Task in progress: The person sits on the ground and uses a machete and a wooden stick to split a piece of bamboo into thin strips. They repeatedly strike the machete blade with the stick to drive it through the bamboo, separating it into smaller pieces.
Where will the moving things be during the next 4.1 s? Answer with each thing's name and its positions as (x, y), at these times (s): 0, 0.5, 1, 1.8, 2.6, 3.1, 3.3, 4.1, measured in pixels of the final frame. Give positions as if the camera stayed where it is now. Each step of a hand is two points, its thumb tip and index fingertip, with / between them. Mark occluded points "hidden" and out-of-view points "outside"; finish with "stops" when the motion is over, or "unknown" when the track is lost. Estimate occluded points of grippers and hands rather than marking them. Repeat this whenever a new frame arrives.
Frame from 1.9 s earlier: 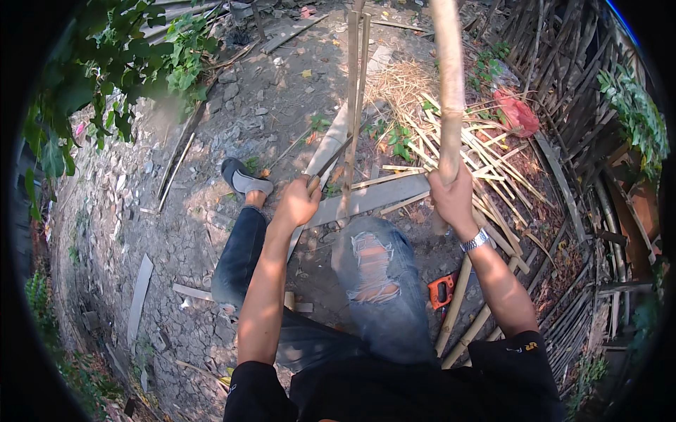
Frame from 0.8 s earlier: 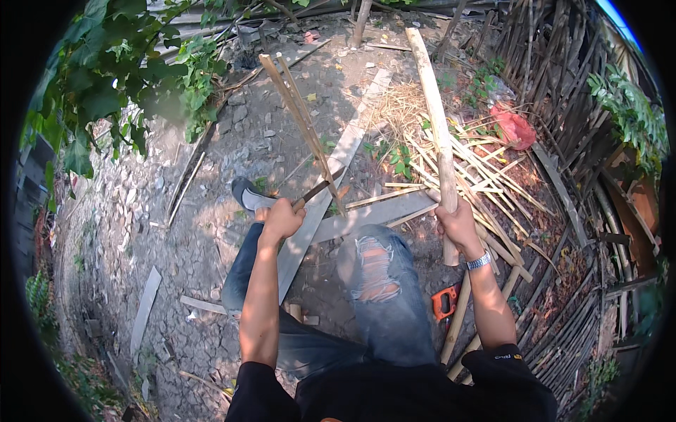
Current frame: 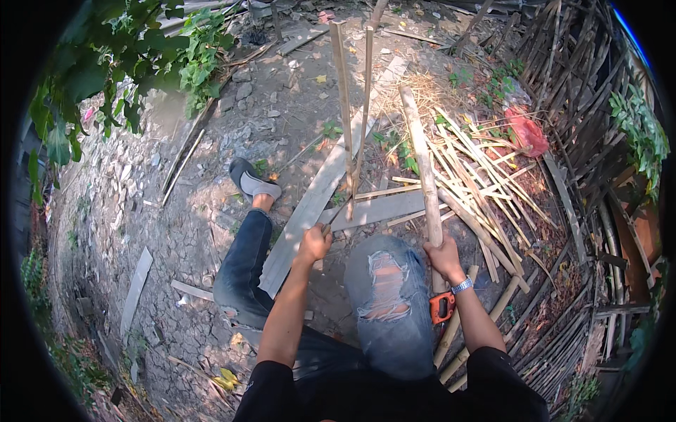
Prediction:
machete: (337, 213) (339, 216) (352, 223) (348, 211) (347, 231) (339, 219) (344, 220) (344, 227)
wooden striking stick: (427, 181) (480, 256) (485, 248) stops
split bamboo piece: (354, 116) (361, 116) (434, 148) (434, 154) (431, 167) (432, 164) (432, 175) (426, 158)
left hand: (329, 234)/(323, 229) (334, 235)/(328, 231) (346, 241)/(340, 238) (341, 233)/(337, 234) (343, 251)/(336, 252) (331, 242)/(327, 246) (339, 246)/(326, 247) (335, 246)/(332, 258)
right hand: (425, 245)/(428, 241) (454, 300)/(470, 298) (398, 155)/(427, 135) (404, 149)/(403, 150) (390, 152)/(389, 161) (400, 142)/(400, 154) (400, 147)/(399, 158) (367, 142)/(369, 152)

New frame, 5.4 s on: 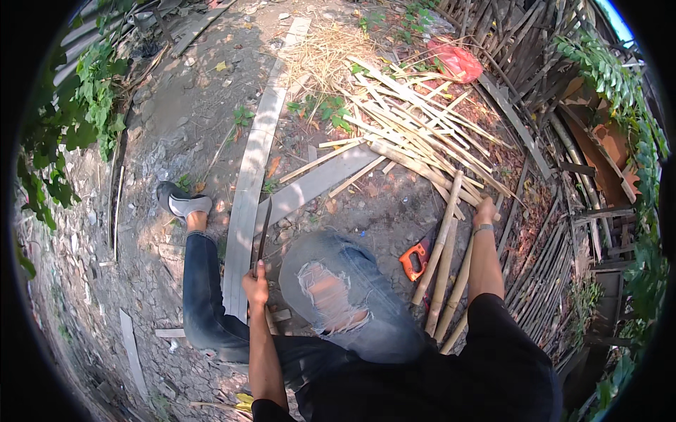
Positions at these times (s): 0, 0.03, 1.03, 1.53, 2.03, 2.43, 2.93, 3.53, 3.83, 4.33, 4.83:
machete: (263, 234) (261, 236) (275, 245) (282, 249) (269, 228) (279, 219) (266, 192) (319, 133) (275, 105) (284, 101) (301, 104)
wooden striking stick: (439, 238) (439, 238) (441, 232) (442, 216) (388, 111) (435, 243) (436, 215) hidden hidden hidden hidden
whole bamboo tube: (270, 320) (270, 320) (270, 320) (270, 320) (270, 320) (270, 320) (270, 320) (270, 320) (298, 368) (215, 400) (93, 285)
left hand: (263, 259)/(267, 273) (260, 262)/(263, 277) (272, 280)/(272, 289) (279, 277)/(275, 286) (261, 272)/(267, 277) (262, 278)/(268, 283) (267, 248)/(279, 245) (228, 345)/(208, 336) (303, 370)/(285, 371) (234, 413)/(221, 415) (105, 308)/(89, 291)
right hand: (491, 196)/(492, 195) (475, 207)/(481, 205) (422, 265)/(439, 260) (421, 257)/(425, 254) (382, 201)/(390, 185) (421, 289)/(428, 281) (412, 227)/(413, 217) (335, 201)/(322, 201) (333, 184)/(325, 195) (339, 187)/(328, 197) (336, 181)/(324, 189)

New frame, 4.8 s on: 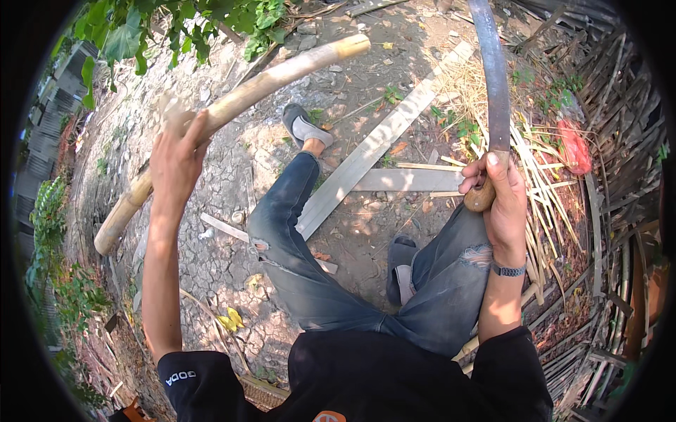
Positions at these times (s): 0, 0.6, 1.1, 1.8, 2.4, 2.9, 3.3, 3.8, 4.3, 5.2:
machete: (496, 100) (506, 90) (491, 77) (492, 88) (530, 119) (518, 114) (498, 120) (457, 101) (452, 141) (471, 111)
whole bamboo tube: (211, 116) (388, 131) (391, 137) (337, 120) (367, 130) (359, 141) (357, 132) (367, 98) (342, 135) (384, 92)
left hand: (203, 141)/(204, 116) (397, 177)/(396, 172) (407, 203)/(416, 197) (301, 84)/(295, 77) (326, 110)/(342, 114) (373, 148)/(360, 150) (373, 163)/(367, 150) (386, 175)/(382, 152) (352, 122)/(312, 95) (373, 75)/(357, 57)
right hand: (494, 155)/(478, 160) (469, 169)/(478, 152) (437, 144)/(453, 129) (458, 163)/(469, 158) (502, 181)/(510, 177) (501, 175)/(518, 186) (497, 180)/(504, 186) (469, 168)/(467, 169) (454, 212)/(452, 213) (473, 176)/(453, 153)

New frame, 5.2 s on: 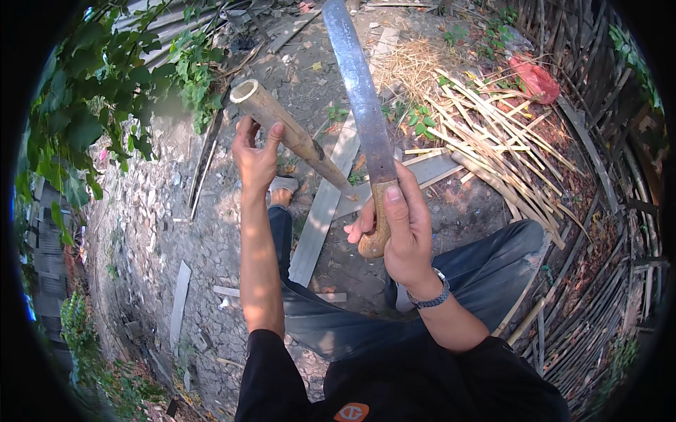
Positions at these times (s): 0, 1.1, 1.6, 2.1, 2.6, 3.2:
machete: (369, 121) (362, 108) (301, 161) (297, 176) (320, 188) (368, 213)
whole bamboo tube: (294, 137) (279, 139) (292, 144) (287, 144) (292, 140) (287, 142)
left hand: (283, 123)/(267, 110) (258, 129)/(247, 117) (265, 133)/(254, 118) (263, 130)/(244, 129) (266, 129)/(250, 123) (261, 133)/(247, 118)
right hand: (394, 188)/(371, 171) (337, 171)/(348, 189) (302, 208)/(315, 219) (299, 210)/(307, 221) (317, 206)/(323, 218) (356, 227)/(364, 236)

